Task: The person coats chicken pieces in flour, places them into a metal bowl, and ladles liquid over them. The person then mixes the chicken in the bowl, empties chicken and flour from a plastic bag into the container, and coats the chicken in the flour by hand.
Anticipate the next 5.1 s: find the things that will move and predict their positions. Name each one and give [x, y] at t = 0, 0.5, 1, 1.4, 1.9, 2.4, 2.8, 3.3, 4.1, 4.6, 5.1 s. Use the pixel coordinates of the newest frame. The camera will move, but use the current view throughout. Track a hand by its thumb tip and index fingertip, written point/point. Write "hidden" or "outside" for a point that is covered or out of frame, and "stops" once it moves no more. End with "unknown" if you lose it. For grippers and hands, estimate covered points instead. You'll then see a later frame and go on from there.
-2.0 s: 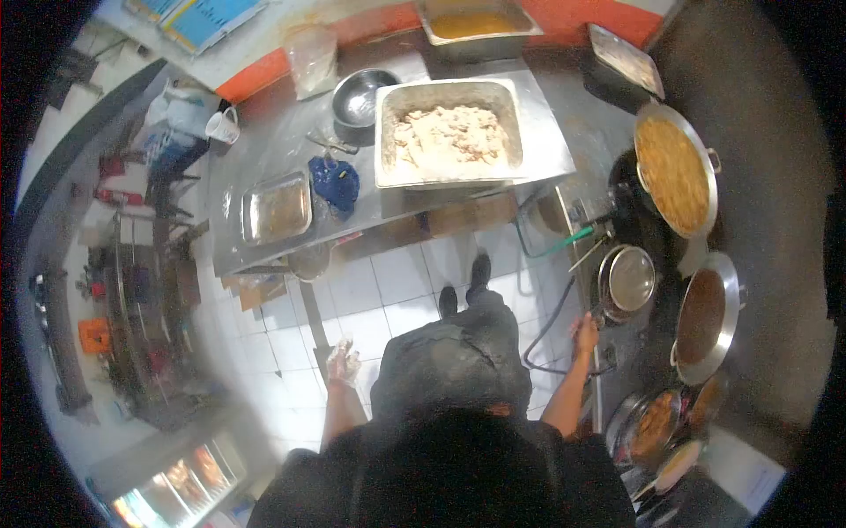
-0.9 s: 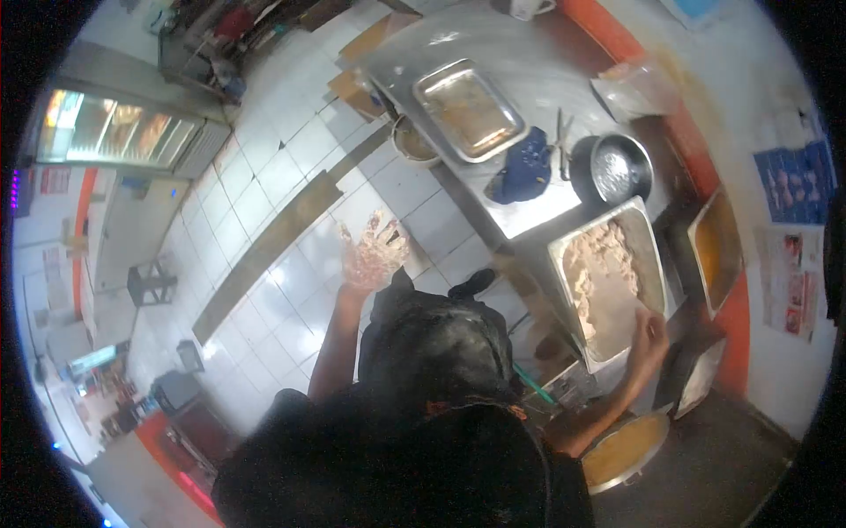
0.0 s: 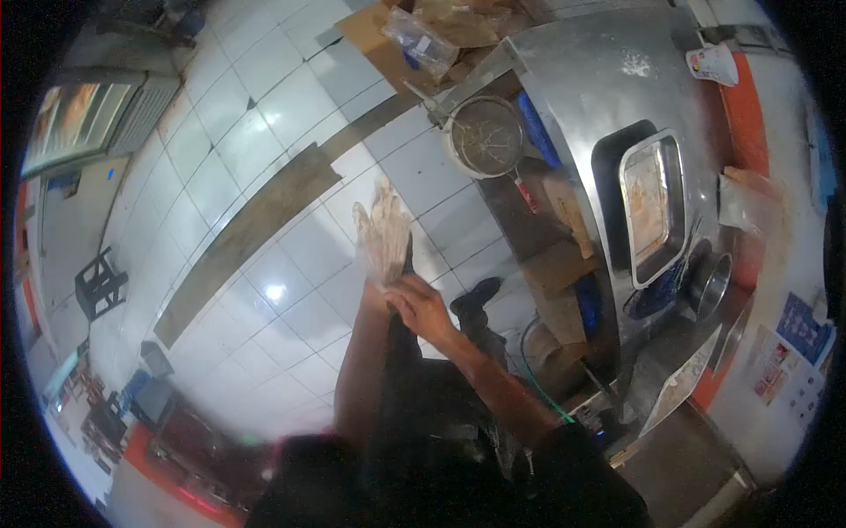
wire spider strainer: [482, 135] [484, 134] [487, 245] [654, 442] [695, 402] [735, 246] [715, 211] stops
left hand: [398, 214]/[392, 187] [311, 261]/[320, 246] [329, 342]/[331, 336] [685, 388]/[694, 357] [711, 396]/[720, 385] [679, 362]/[703, 342] [713, 344]/[711, 312] [681, 407]/[689, 394] [679, 433]/[689, 428] [670, 432]/[675, 432] [708, 310]/[707, 301]
right hand: [394, 297]/[393, 291] [433, 96]/[421, 103] [476, 314]/[480, 311] [616, 485]/[606, 481] [663, 458]/[653, 455] [722, 341]/[714, 334] [695, 406]/[702, 395] [701, 425]/[691, 426] [685, 433]/[681, 430] [687, 416]/[687, 401] [684, 397]/[685, 388]

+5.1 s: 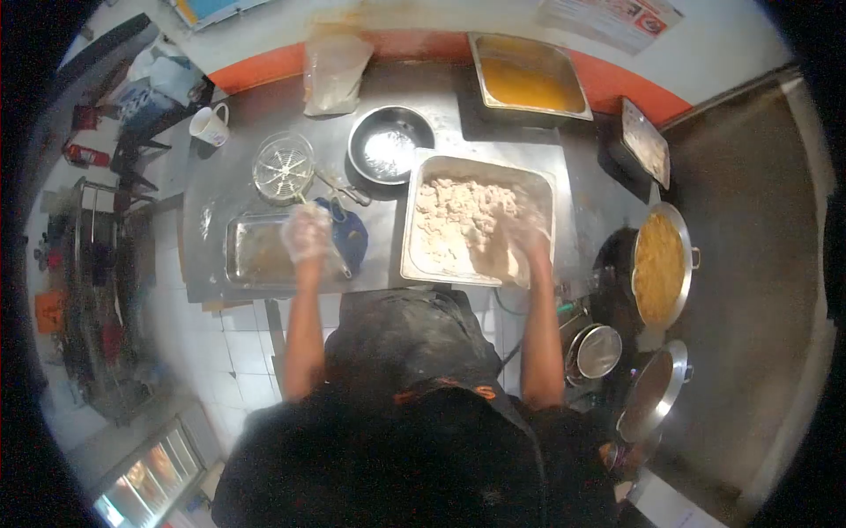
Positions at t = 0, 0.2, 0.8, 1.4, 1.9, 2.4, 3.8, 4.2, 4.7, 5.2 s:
wire spider strainer: [286, 169] [285, 165] [404, 184] [463, 204] [496, 174] [503, 174] [532, 189] [525, 184] [564, 173] [579, 206]
round metal bowl: [391, 145] [391, 145] [391, 145] [391, 145] [391, 145] [391, 145] [417, 161] [487, 208] [380, 156] [393, 157]
floured chicken pieces: [465, 211] [475, 210] [543, 200] [473, 203] [500, 174] [505, 174] [527, 189] [478, 219] [391, 162] [397, 161]
left hand: [331, 218]/[327, 214] [311, 207]/[302, 203] [345, 219]/[352, 203] [410, 245]/[412, 228] [446, 265]/[449, 252] [460, 268]/[465, 251] [357, 189]/[365, 174] [436, 204]/[431, 196] [362, 231]/[343, 198] [382, 191]/[372, 171]
right hand: [505, 217]/[505, 207] [470, 227]/[472, 224] [526, 213]/[523, 198] [539, 235]/[561, 220] [516, 219]/[510, 201] [499, 220]/[491, 218] [535, 236]/[533, 235] [557, 226]/[569, 202] [564, 218]/[565, 209] [583, 240]/[589, 234]

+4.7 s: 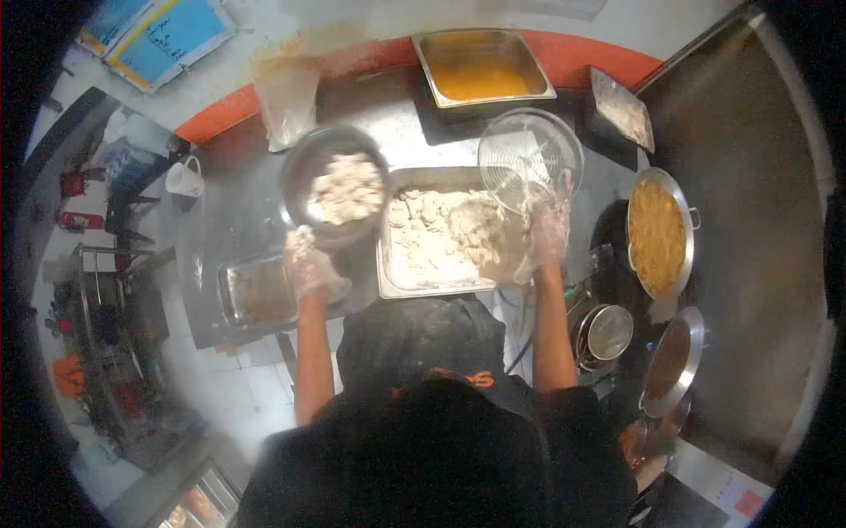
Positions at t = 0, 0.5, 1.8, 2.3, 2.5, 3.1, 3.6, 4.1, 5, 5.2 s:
wire spider strainer: [529, 161] [551, 193] [463, 212] [475, 226] [480, 228] [491, 167] [472, 185] [535, 193] [545, 182] [540, 180]
round metal bowl: [334, 185] [343, 186] [344, 200] [344, 200] [341, 198] [342, 177] [427, 195] [331, 170] [341, 174] [341, 174]
floured chicken pieces: [345, 189] [347, 188] [349, 204] [349, 204] [344, 203] [341, 185] [420, 202] [333, 172] [344, 176] [344, 176]
left hand: [333, 261]/[308, 233] [340, 220]/[328, 202] [465, 233]/[463, 205] [368, 231]/[353, 209] [319, 228]/[305, 228] [289, 211]/[280, 197] [364, 213]/[359, 198] [317, 214]/[309, 208] [483, 226]/[503, 199] [470, 246]/[477, 224]
right hand: [535, 210]/[537, 199] [560, 228]/[568, 220] [487, 243]/[479, 247] [501, 256]/[495, 254] [499, 261]/[498, 256] [501, 234]/[496, 229] [516, 220]/[535, 196] [544, 228]/[556, 220] [550, 219]/[545, 218] [548, 220]/[546, 221]

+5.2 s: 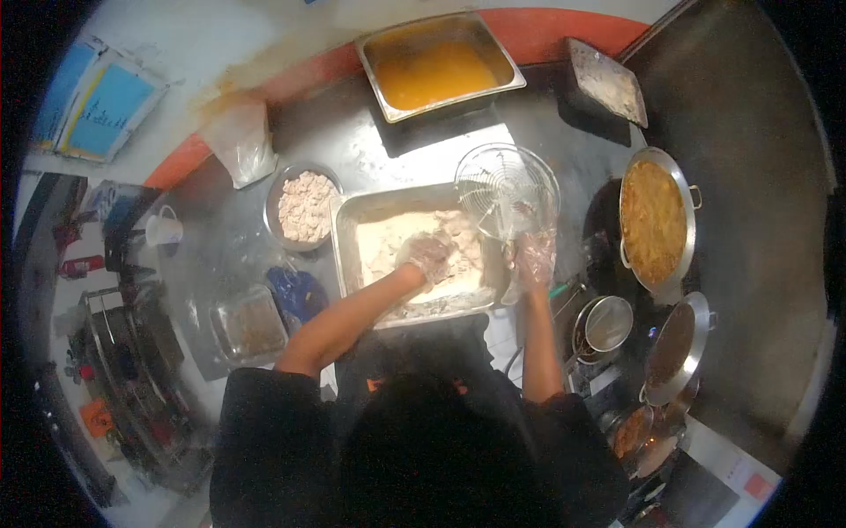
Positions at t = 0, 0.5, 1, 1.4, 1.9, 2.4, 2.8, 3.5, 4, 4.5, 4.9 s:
wire spider strainer: [508, 193] [439, 235] [439, 246] [447, 247] [462, 240] [393, 212] [219, 222] [437, 148] [499, 214] [478, 217] [450, 230]
round metal bowl: [303, 206] [303, 206] [303, 206] [303, 206] [303, 206] [307, 203] [252, 241] [291, 198] [295, 206] stops
floured chicken pieces: [307, 206] [307, 206] [307, 206] [307, 206] [307, 206] [308, 205] [255, 247] [294, 200] [297, 207] stops
left hand: [442, 265]/[449, 240] [414, 261]/[413, 227] [394, 282]/[395, 247] [386, 279]/[393, 252] [372, 282]/[372, 250] [289, 241]/[287, 239] [231, 272]/[228, 270] [290, 237]/[283, 231] [364, 255]/[353, 226] [415, 292]/[406, 270] [418, 259]/[418, 245]
right hand: [519, 240]/[518, 238] [451, 280]/[448, 276] [469, 280]/[466, 282] [464, 280]/[461, 279] [479, 276]/[476, 275] [421, 254]/[419, 257] [273, 241]/[242, 216] [448, 213]/[456, 196] [499, 260]/[504, 257] [499, 249]/[491, 259] [481, 264]/[478, 264]

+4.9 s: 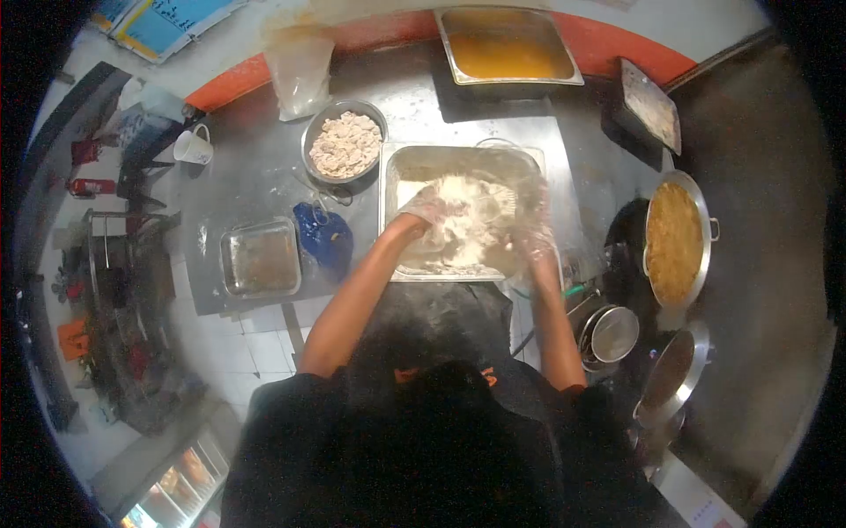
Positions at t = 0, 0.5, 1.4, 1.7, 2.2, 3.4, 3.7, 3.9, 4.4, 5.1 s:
wire spider strainer: [500, 191] [486, 205] [472, 191] [327, 87] [343, 72] [489, 214] [449, 239] [422, 227] [452, 213] [466, 186]
left hand: [468, 208]/[465, 200] [457, 202]/[463, 179] [295, 155]/[310, 131] [287, 128]/[292, 115] [288, 134]/[295, 119] [439, 266]/[434, 257] [447, 250]/[444, 248] [428, 236]/[432, 230] [355, 182]/[361, 166] [323, 184]/[330, 168]
right hand: [525, 229]/[519, 232] [498, 240]/[496, 239] [485, 221]/[484, 217] [337, 98]/[348, 72] [364, 98]/[368, 62] [507, 231]/[512, 202] [462, 251]/[465, 234] [450, 250]/[452, 245] [475, 239]/[471, 242] [489, 217]/[483, 216]

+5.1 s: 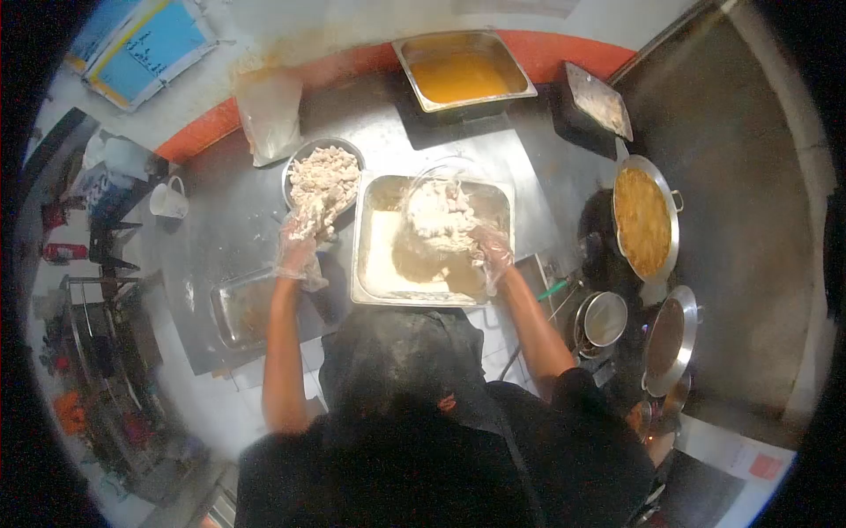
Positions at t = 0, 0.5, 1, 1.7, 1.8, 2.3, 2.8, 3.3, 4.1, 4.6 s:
wire spider strainer: [451, 205] [440, 216] [325, 133] [411, 117] [460, 151] [511, 201] [486, 206] [459, 213] [403, 237] [403, 255]
left hand: [320, 220]/[323, 204] [299, 211]/[310, 195] [283, 168]/[274, 152] [306, 204]/[296, 186] [362, 215]/[357, 189] [454, 250]/[459, 226] [430, 248]/[420, 217] [425, 253]/[411, 238] [408, 276]/[409, 269] [401, 284]/[408, 278]
right hand: [477, 229]/[470, 229] [460, 238]/[457, 246] [351, 140]/[347, 116] [442, 157]/[444, 128] [486, 193]/[497, 164] [526, 233]/[527, 221] unknown

